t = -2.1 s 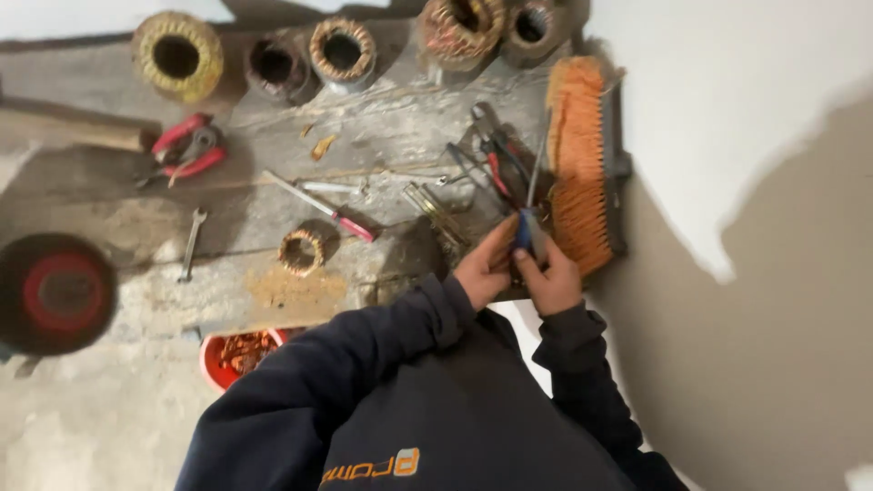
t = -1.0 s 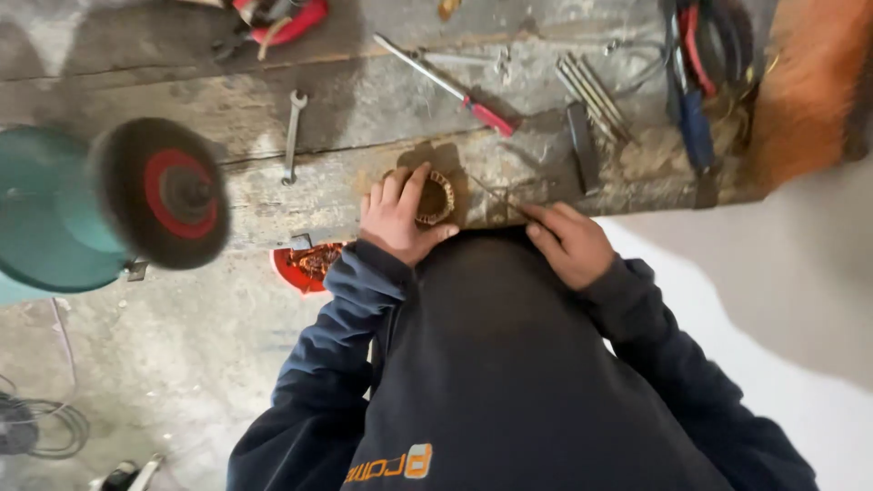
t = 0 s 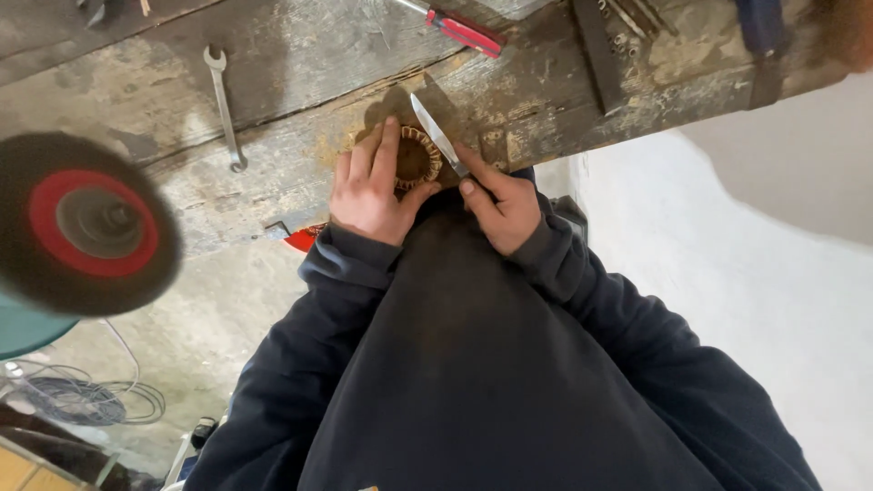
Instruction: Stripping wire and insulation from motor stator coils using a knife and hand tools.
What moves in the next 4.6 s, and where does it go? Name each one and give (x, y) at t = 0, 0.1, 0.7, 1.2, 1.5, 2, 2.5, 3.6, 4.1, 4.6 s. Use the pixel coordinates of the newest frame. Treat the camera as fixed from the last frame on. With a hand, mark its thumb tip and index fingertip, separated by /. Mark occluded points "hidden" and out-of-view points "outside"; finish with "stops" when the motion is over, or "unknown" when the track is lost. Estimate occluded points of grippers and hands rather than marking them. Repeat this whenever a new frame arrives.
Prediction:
small copper coil ring with string binding: (411, 158) (410, 161) (407, 158) (406, 151) (406, 151) (400, 139) (397, 117) (409, 126) stops
knife with steel blade: (447, 150) (445, 151) (445, 151) (438, 137) (439, 138) (438, 136) (433, 114) (444, 114) (446, 129) (447, 138)
left hand: (432, 188)/(391, 117) (430, 189)/(391, 117) (429, 188)/(389, 116) (430, 186)/(392, 115) (429, 180)/(386, 111) (424, 166)/(379, 93) (424, 149)/(372, 75) (421, 166)/(396, 83) (423, 164)/(396, 82) (423, 159)/(390, 76)
right hand: (466, 185)/(461, 145) (464, 187)/(459, 146) (465, 186)/(460, 148) (456, 183)/(453, 142) (455, 179)/(454, 139) (453, 178)/(453, 135) (447, 156)/(446, 115) (447, 165)/(454, 122) (444, 171)/(458, 131) (444, 181)/(457, 142)

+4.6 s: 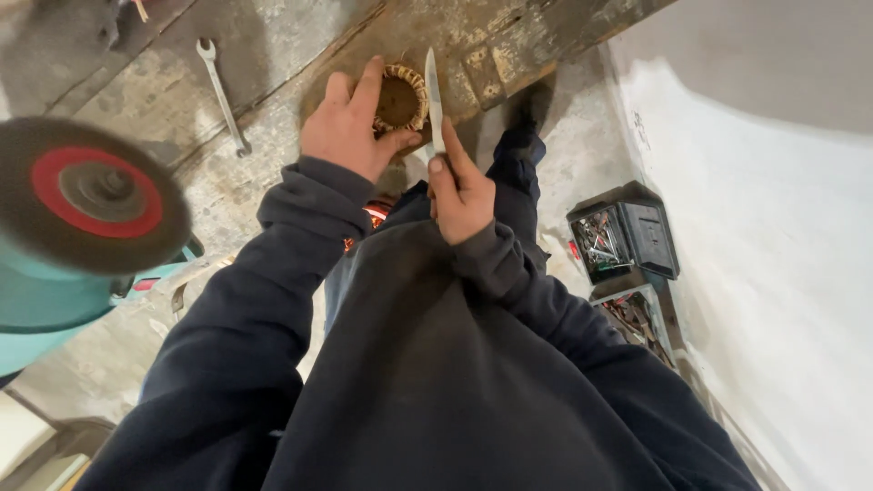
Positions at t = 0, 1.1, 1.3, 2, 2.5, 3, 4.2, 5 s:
knife with steel blade: (436, 119) (439, 100) (437, 108) (432, 112) (429, 112) (430, 106) (439, 159) (449, 151)
right hand: (436, 162)/(447, 122) (437, 151)/(449, 111) (442, 151)/(446, 112) (430, 161)/(444, 121) (428, 155)/(442, 111) (424, 162)/(439, 119) (445, 203)/(449, 163) (459, 198)/(463, 153)

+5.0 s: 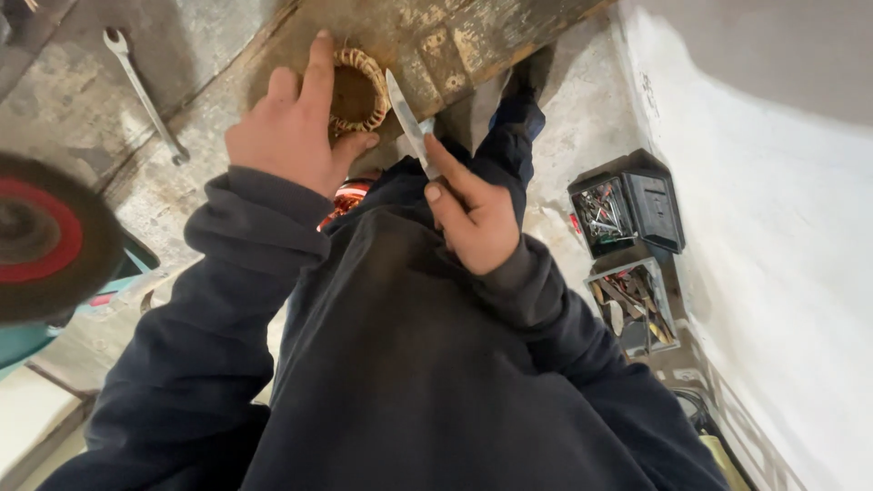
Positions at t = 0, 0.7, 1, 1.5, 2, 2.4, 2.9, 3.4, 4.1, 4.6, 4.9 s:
small copper coil ring with string binding: (351, 91) (341, 92) (333, 85) (352, 73) (349, 99) (345, 99) (346, 104) (348, 103) (345, 100) (334, 108) (337, 87)
knife with steel blade: (416, 138) (391, 101) (395, 115) (402, 93) (397, 94) (405, 106) (399, 114) (401, 119) (393, 102) (389, 108) (391, 89)
left hand: (375, 143)/(321, 31) (365, 142)/(309, 38) (353, 127)/(291, 26) (377, 126)/(313, 21) (386, 146)/(281, 35) (368, 142)/(327, 43) (371, 149)/(318, 46) (374, 149)/(320, 45) (370, 148)/(322, 44) (365, 145)/(311, 47) (366, 134)/(311, 40)
right hand: (432, 191)/(432, 139) (392, 155)/(401, 98) (403, 173)/(410, 118) (407, 157)/(421, 102) (409, 141)/(414, 86) (414, 158)/(421, 106) (405, 164)/(415, 113) (406, 170)/(415, 124) (400, 156)/(407, 106) (394, 158)/(399, 108) (397, 153)/(408, 104)

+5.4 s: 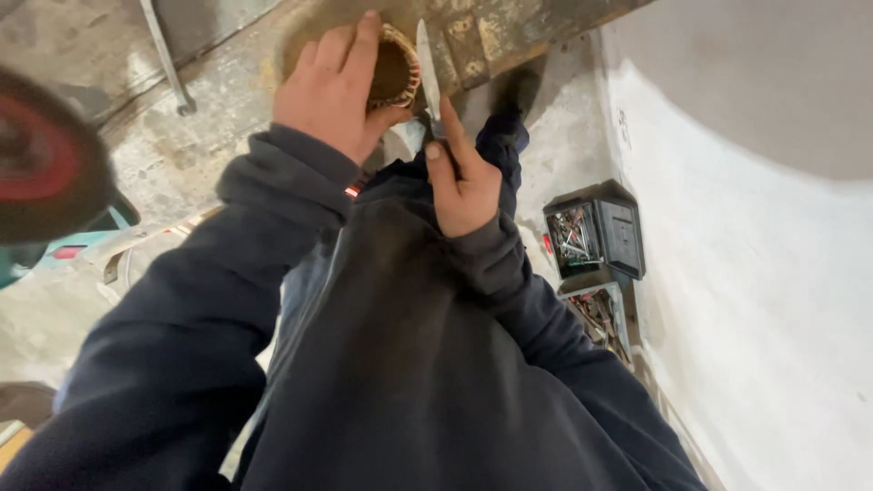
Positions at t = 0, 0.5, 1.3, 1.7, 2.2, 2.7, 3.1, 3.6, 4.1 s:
small copper coil ring with string binding: (385, 68) (383, 69) (381, 76) (379, 70) (382, 74) (376, 63) (378, 59) (380, 61) (389, 100)
knife with steel blade: (432, 97) (431, 100) (425, 92) (423, 92) (428, 102) (417, 73) (420, 64) (415, 70) (496, 104)
left hand: (402, 114)/(368, 11) (403, 111)/(369, 8) (400, 119)/(369, 16) (400, 112)/(365, 9) (401, 111)/(370, 7) (393, 98)/outside (397, 100)/outside (397, 111)/(368, 5) (411, 157)/(369, 32)
right hand: (432, 149)/(446, 102) (434, 146)/(444, 103) (429, 139)/(438, 93) (425, 141)/(436, 94) (431, 141)/(439, 95) (420, 125)/(432, 74) (419, 116)/(434, 68) (426, 121)/(431, 73) (495, 156)/(474, 126)

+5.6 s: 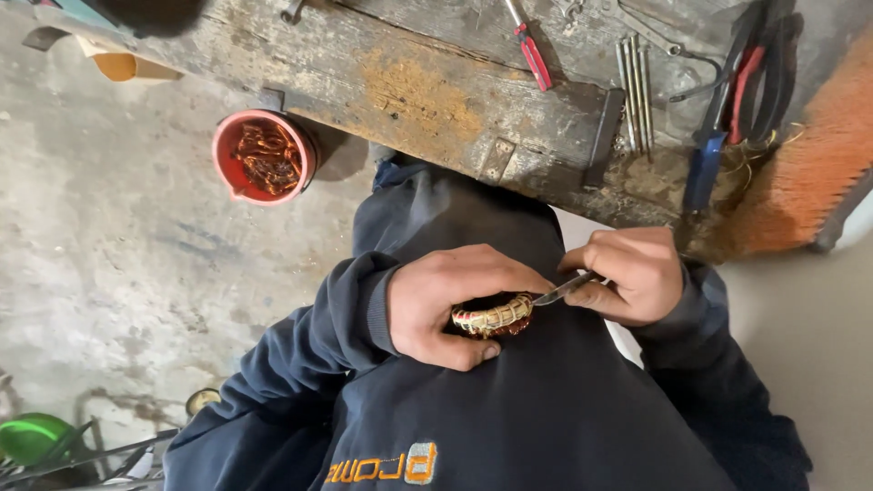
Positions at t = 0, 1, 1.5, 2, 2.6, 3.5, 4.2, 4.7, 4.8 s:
small copper coil ring with string binding: (492, 316) (494, 322) (493, 322) (488, 322) (491, 324) (485, 329) (501, 250) (504, 185) (511, 181)
knife with steel blade: (572, 285) (580, 319) (577, 326) (567, 335) (554, 340) (546, 341) (567, 315) (557, 232) (564, 228)
left hand: (490, 355)/(538, 292) (486, 347)/(547, 303) (486, 344)/(545, 308) (477, 343)/(543, 307) (479, 348)/(547, 309) (478, 350)/(541, 316) (478, 297)/(543, 228) (511, 217)/(516, 150) (517, 217)/(521, 142)
right hand: (562, 301)/(572, 270) (584, 334)/(623, 313) (581, 342)/(615, 325) (571, 343)/(577, 346) (551, 355)/(581, 351) (541, 352)/(569, 355) (570, 332)/(561, 339) (560, 253)/(562, 239) (566, 255)/(574, 227)

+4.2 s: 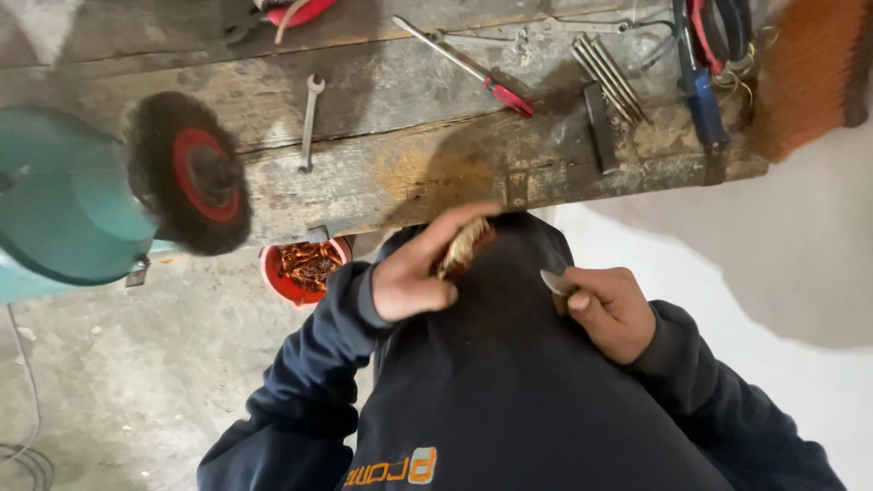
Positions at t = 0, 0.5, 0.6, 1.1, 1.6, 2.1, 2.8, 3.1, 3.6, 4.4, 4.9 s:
small copper coil ring with string binding: (464, 248) (473, 184) (479, 178) (515, 146) (522, 139) (529, 138) (519, 144) (513, 145) (515, 136) (510, 130) (506, 125)
knife with steel blade: (562, 286) (546, 208) (550, 203) (521, 171) (530, 159) (545, 152) (527, 163) (526, 172) (527, 156) (530, 141) (528, 137)
left hand: (456, 298)/(497, 214) (493, 211)/(471, 149) (499, 209)/(473, 141) (505, 167)/(529, 108) (517, 173)/(532, 100) (517, 172)/(532, 97) (512, 170)/(520, 108) (503, 171)/(516, 108) (505, 169)/(520, 97) (503, 168)/(516, 90) (499, 163)/(511, 85)
right hand: (566, 302)/(568, 311) (556, 227)/(555, 213) (561, 227)/(560, 198) (532, 201)/(529, 163) (534, 191)/(534, 155) (545, 175)/(551, 142) (531, 192)/(536, 158) (531, 202)/(536, 165) (533, 187)/(537, 151) (533, 173)/(540, 139) (526, 174)/(535, 136)

